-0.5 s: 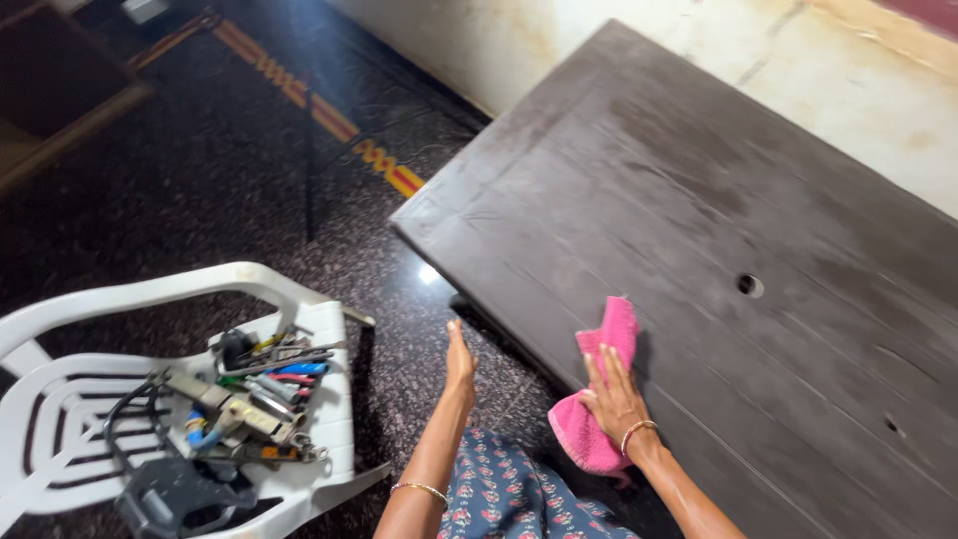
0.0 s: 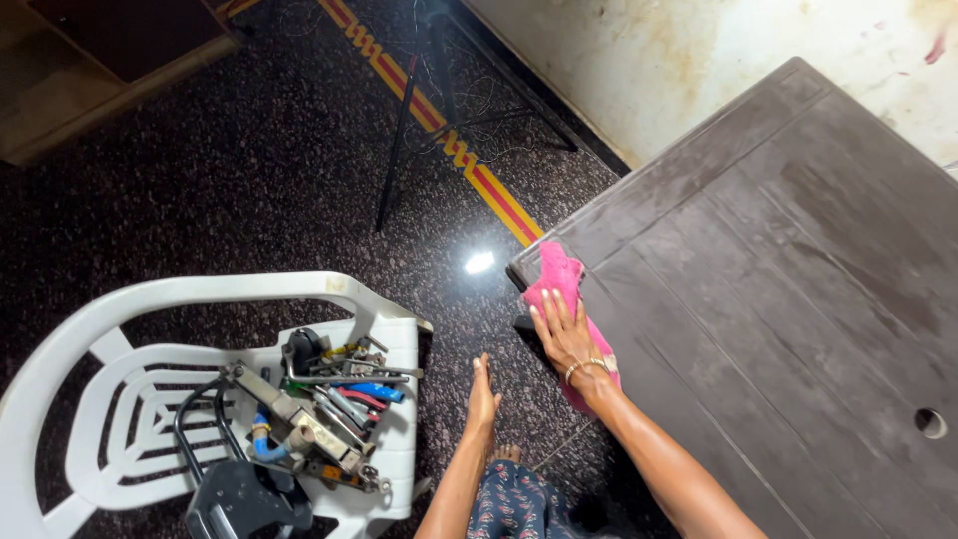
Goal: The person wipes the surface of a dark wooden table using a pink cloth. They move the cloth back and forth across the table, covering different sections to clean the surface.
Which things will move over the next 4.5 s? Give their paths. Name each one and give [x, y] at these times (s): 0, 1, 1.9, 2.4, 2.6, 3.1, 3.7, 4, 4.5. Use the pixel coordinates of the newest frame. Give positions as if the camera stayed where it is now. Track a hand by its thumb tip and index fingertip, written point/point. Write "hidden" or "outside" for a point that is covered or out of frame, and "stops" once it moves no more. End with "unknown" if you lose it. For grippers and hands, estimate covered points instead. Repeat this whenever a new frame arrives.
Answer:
pink cloth: [566, 311] [603, 359] outside outside outside outside outside outside outside
left hand: [474, 361]/[484, 352] [563, 377]/[558, 338] [662, 535]/[740, 491] outside/[703, 494] outside outside outside outside outside
right hand: [553, 335]/[536, 306] [582, 404]/[576, 372] outside outside outside outside outside outside outside

